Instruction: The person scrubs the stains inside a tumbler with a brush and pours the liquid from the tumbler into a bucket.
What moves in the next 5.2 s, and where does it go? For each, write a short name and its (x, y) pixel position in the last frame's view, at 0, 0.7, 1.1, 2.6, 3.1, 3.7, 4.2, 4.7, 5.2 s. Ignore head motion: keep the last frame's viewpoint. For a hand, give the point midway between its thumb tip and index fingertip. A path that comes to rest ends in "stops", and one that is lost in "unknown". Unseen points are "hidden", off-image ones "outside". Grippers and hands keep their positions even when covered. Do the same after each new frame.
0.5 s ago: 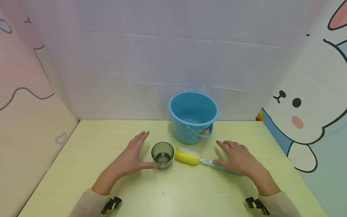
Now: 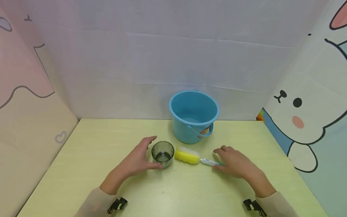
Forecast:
smoky glass tumbler: (163, 154) (163, 154) (163, 154) (164, 155) (166, 156) (171, 159) (173, 160) stops
yellow sponge brush with teal handle: (208, 162) (208, 162) (208, 161) (215, 147) (212, 144) (205, 139) (199, 139) (190, 140) (185, 143)
left hand: (159, 151) (162, 154) (162, 155) (163, 155) (165, 156) (170, 158) (174, 159) stops
right hand: (213, 161) (213, 167) (213, 165) (221, 151) (217, 146) (212, 140) (207, 136) (198, 138) (190, 141)

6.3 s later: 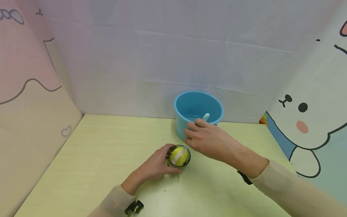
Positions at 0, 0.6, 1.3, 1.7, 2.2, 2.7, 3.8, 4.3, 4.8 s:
yellow sponge brush with teal handle: (188, 143) (190, 143) (187, 143) (188, 142) (190, 142) (191, 142) (192, 139) (195, 140) (195, 141)
right hand: (193, 141) (196, 139) (194, 141) (193, 138) (196, 140) (197, 141) (198, 137) (202, 137) (202, 139)

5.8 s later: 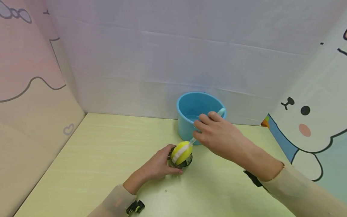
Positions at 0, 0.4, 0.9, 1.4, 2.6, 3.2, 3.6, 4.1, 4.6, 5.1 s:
yellow sponge brush with teal handle: (194, 139) (197, 138) (201, 140) (201, 142) (201, 136) (206, 138) (206, 140) (200, 141) (198, 136) (203, 134)
right hand: (201, 137) (204, 137) (209, 138) (209, 139) (210, 134) (215, 135) (214, 138) (209, 138) (205, 134) (210, 132)

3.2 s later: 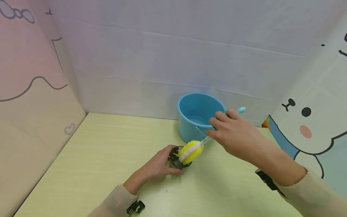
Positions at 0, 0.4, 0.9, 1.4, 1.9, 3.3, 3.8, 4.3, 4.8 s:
yellow sponge brush with teal handle: (207, 139) (207, 141) (201, 141) (199, 136) (204, 134) (200, 140) (199, 135) (208, 134) (217, 136)
right hand: (216, 136) (215, 139) (210, 138) (206, 135) (210, 133) (209, 138) (207, 133) (218, 132) (225, 135)

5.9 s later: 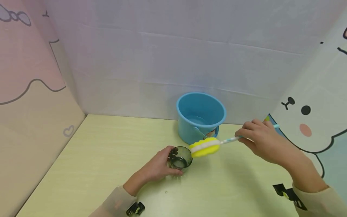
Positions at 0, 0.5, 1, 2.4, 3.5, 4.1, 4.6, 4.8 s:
yellow sponge brush with teal handle: (230, 140) (235, 147) (236, 151) (234, 157) stops
right hand: (238, 142) (241, 149) (241, 153) (238, 158) (237, 149) (233, 128) (229, 112) (228, 108)

